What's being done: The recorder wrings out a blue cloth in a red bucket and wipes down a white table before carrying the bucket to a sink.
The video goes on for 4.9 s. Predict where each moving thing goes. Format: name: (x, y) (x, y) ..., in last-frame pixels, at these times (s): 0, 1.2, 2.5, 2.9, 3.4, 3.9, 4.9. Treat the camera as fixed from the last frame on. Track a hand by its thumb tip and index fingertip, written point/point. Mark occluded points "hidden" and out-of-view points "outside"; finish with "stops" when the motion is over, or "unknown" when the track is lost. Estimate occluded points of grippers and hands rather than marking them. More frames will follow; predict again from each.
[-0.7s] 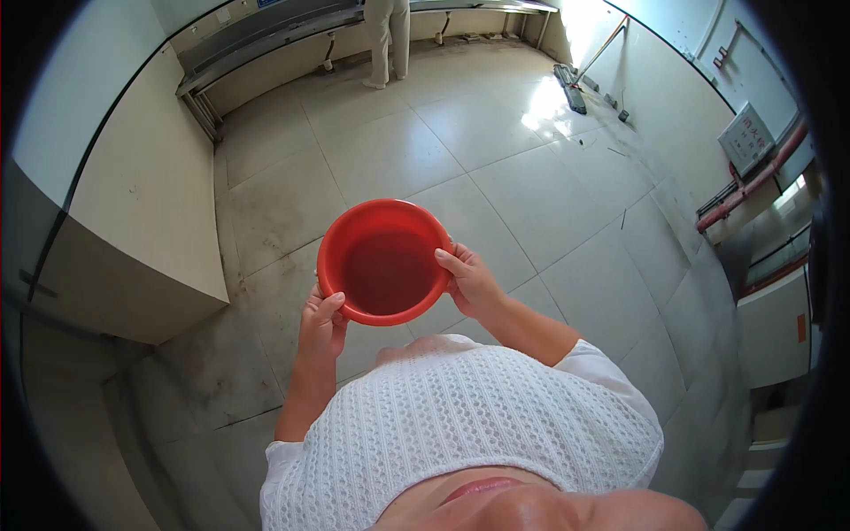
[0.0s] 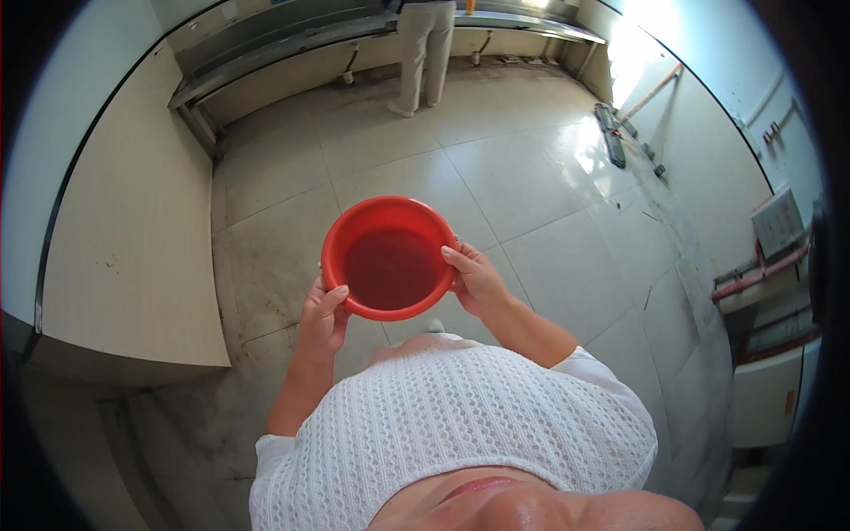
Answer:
red plastic bucket: (390, 259) (313, 68) (286, 35) (290, 41) (273, 42) (263, 40) (279, 31)
left hand: (343, 288)/(344, 271) (286, 75)/(290, 78) (232, 190)/(230, 193) (247, 186)/(246, 192) (249, 192)/(251, 198) (246, 186)/(248, 192) (210, 121)/(209, 127)
right hand: (446, 248)/(440, 249) (342, 57)/(343, 56) (294, 23)/(296, 22) (291, 31)/(294, 32) (272, 33)/(277, 32) (263, 31)/(266, 29) (281, 24)/(283, 24)

